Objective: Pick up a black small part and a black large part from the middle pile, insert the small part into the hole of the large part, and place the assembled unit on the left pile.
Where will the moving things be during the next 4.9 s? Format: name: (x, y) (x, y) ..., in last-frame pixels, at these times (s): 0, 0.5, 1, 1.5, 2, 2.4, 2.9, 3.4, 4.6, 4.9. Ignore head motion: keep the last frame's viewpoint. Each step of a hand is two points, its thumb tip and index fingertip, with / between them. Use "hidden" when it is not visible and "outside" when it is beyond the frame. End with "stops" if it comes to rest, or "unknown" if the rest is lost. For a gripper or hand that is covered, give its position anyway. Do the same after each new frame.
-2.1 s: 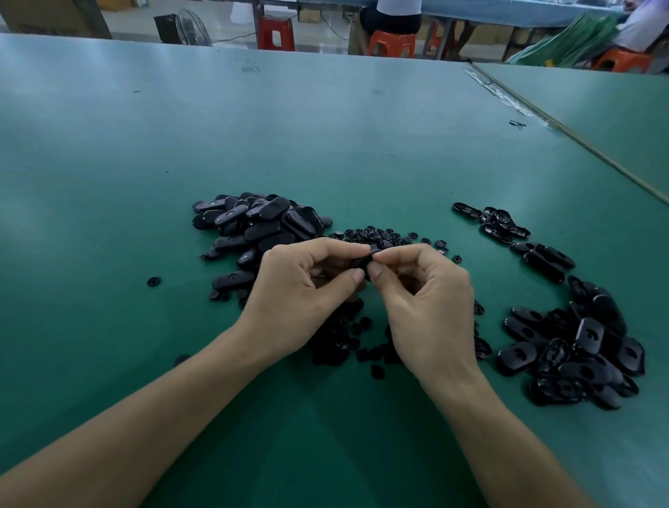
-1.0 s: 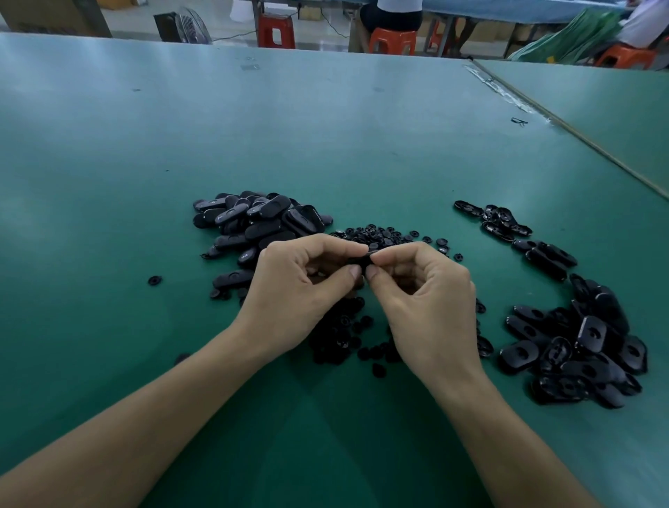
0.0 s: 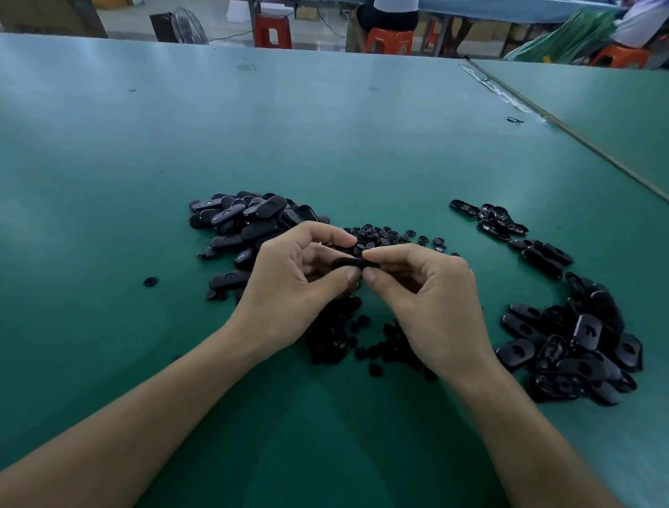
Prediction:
black oval plastic shell: (352, 263) (357, 266) (351, 266) (285, 207) (273, 212) (262, 216) stops
black oval plastic shell: (493, 230) (493, 230) (493, 230) (480, 236) (470, 240) (438, 231) (361, 250) (359, 254) (335, 234) (334, 236)
left hand: (357, 273)/(353, 244) (362, 279)/(359, 256) (352, 276)/(349, 257) (305, 232)/(278, 194) (323, 241)/(306, 193) (349, 251)/(346, 237) (354, 268)/(361, 250) (351, 259)/(354, 243) (345, 240)/(334, 241) (346, 240)/(344, 224)
right hand: (361, 272)/(359, 252) (367, 275)/(370, 271) (365, 269)/(360, 260) (478, 248)/(480, 224) (472, 240)/(467, 245) (445, 215)/(436, 202) (374, 248)/(373, 245) (369, 256)/(372, 253) (344, 295)/(342, 289) (357, 289)/(342, 278)

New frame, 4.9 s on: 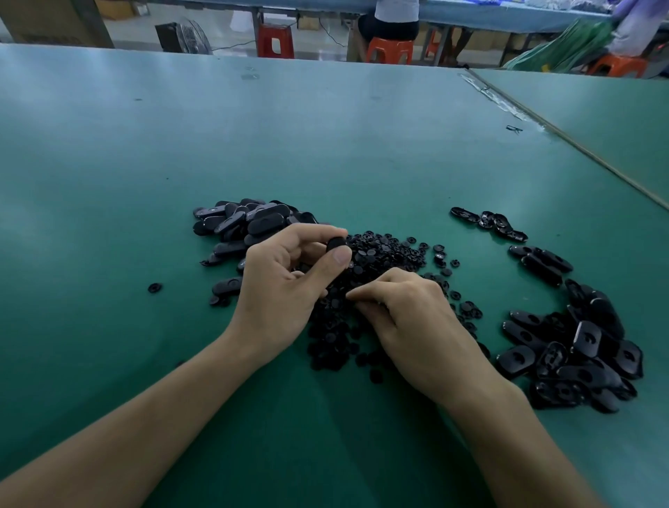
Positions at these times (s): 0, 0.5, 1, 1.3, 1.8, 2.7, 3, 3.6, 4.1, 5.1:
black oval plastic shell: (337, 245) (340, 257) (348, 256) (350, 259) (354, 264) (348, 269) (353, 268) (344, 263) (359, 272) (357, 280)
small black round button: hidden (362, 298) (369, 270) (376, 263) (369, 265) hidden hidden hidden hidden hidden
left hand: (348, 248)/(346, 232) (342, 251)/(329, 246) (333, 243)/(334, 237) (335, 248)/(336, 236) (352, 270)/(347, 254) (351, 279)/(355, 250) (358, 277)/(360, 253) (351, 271)/(350, 249) (357, 281)/(355, 252) (353, 288)/(346, 269)
right hand: (358, 296)/(343, 285) (362, 297)/(355, 284) (376, 267)/(363, 259) (373, 268)/(369, 247) (367, 270)/(367, 260) (359, 277)/(353, 269) (360, 277)/(361, 276) (355, 279)/(347, 261) (364, 281)/(363, 263) (361, 284)/(360, 277)

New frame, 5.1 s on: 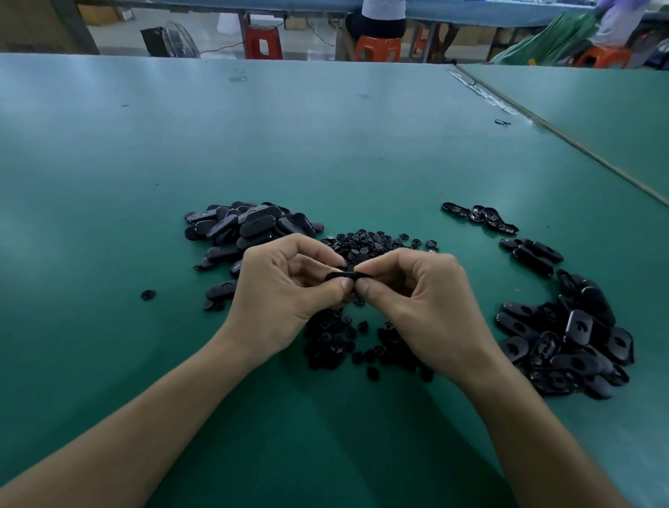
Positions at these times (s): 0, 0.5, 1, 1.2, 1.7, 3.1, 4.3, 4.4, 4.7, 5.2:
black oval plastic shell: (347, 277) (291, 224) (261, 241) stops
black oval plastic shell: (492, 216) (479, 221) (469, 225) (465, 226) (351, 268) (345, 245) (347, 262) (349, 262) (348, 265) (345, 266)
left hand: (347, 286)/(339, 267) (297, 237)/(289, 214) (304, 246)/(257, 180) (317, 250)/(313, 226) (350, 268)/(350, 253) (334, 258)/(340, 236) (348, 275)/(351, 250) stops
right hand: (355, 282)/(353, 275) (454, 242)/(458, 207) (475, 228)/(461, 222) (461, 221)/(446, 209) (355, 272)/(354, 253) (373, 260)/(368, 273) (368, 262)/(358, 252) (369, 261)/(360, 251) (361, 268)/(360, 262) (355, 272)/(355, 267)

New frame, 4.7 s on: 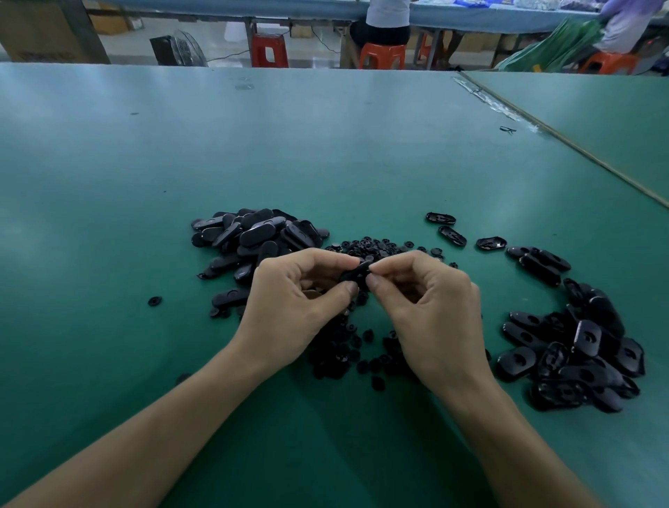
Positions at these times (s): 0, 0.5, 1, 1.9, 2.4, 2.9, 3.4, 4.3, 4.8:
black oval plastic shell: (356, 274) (354, 275) (349, 277) (357, 276) (358, 277) (357, 282) (359, 271) (275, 225) (275, 225)
black oval plastic shell: (453, 236) (453, 236) (453, 236) (453, 236) (453, 236) (453, 236) (453, 236) (455, 241) (417, 234)
left hand: (356, 285)/(360, 261) (356, 287)/(361, 262) (349, 284)/(360, 263) (356, 285)/(359, 264) (363, 287)/(361, 264) (359, 294)/(357, 268) (343, 275)/(344, 264) (331, 264)/(335, 252) (343, 262)/(341, 255)
right hand: (368, 277)/(368, 271) (362, 281)/(362, 276) (361, 284)/(352, 275) (366, 280)/(360, 252) (363, 286)/(364, 279) (364, 287)/(366, 286) (386, 258)/(371, 244) (465, 248)/(460, 220) (422, 242)/(412, 228)

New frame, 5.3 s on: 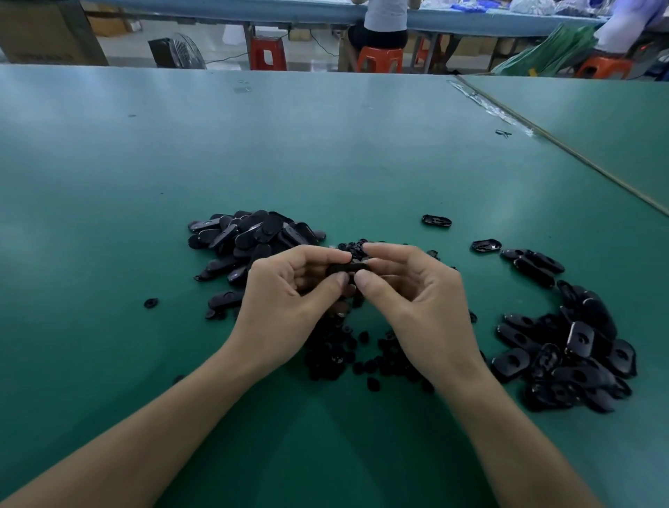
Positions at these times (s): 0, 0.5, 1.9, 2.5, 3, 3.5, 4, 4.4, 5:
black oval plastic shell: (348, 269) (356, 273) (351, 273) (349, 277) (344, 280) (345, 275) (352, 277) (351, 278) (331, 252)
left hand: (344, 277)/(351, 259) (342, 270)/(347, 258) (344, 279)/(344, 265) (349, 285)/(351, 271) (349, 288)/(352, 271) (347, 280)/(348, 265) (352, 287)/(355, 265) (353, 290)/(351, 257) (319, 257)/(327, 246)
right hand: (359, 276)/(360, 253) (367, 270)/(364, 261) (364, 274)/(360, 265) (359, 285)/(351, 279) (358, 284)/(350, 278) (358, 281)/(352, 262) (359, 284)/(358, 276) (359, 283)/(359, 281) (397, 242)/(385, 227)

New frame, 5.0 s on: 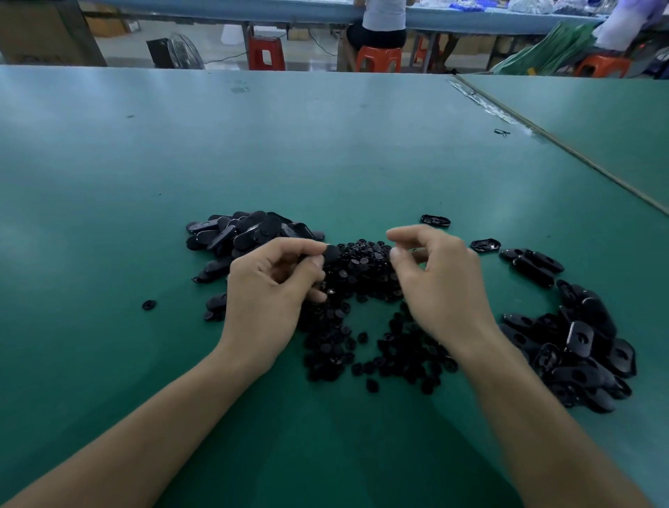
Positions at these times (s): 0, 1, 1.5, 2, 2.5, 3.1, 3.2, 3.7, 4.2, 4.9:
black oval plastic shell: (329, 255) (298, 241) (282, 235) stops
black oval plastic shell: (435, 221) (395, 218) (347, 267) (345, 268) (340, 267) (344, 267) (346, 269) (351, 277) stops
small black round button: hidden hidden hidden hidden (343, 307) (361, 278) (362, 276) hidden hidden hidden
left hand: (317, 258)/(325, 248) (325, 258)/(327, 254) (344, 276)/(342, 254) (326, 265)/(333, 249) (324, 263)/(330, 254) (329, 268)/(333, 257) (330, 270)/(334, 259) (337, 278)/(341, 265) (345, 282)/(349, 269) (348, 289)/(353, 269)
right hand: (395, 243)/(383, 228) (408, 218)/(388, 197) (355, 272)/(358, 257) (366, 275)/(361, 256) (345, 301)/(340, 296) (368, 281)/(357, 266) (370, 276)/(361, 269) (370, 274)/(356, 259) (354, 286)/(348, 278) (354, 283)/(351, 279)

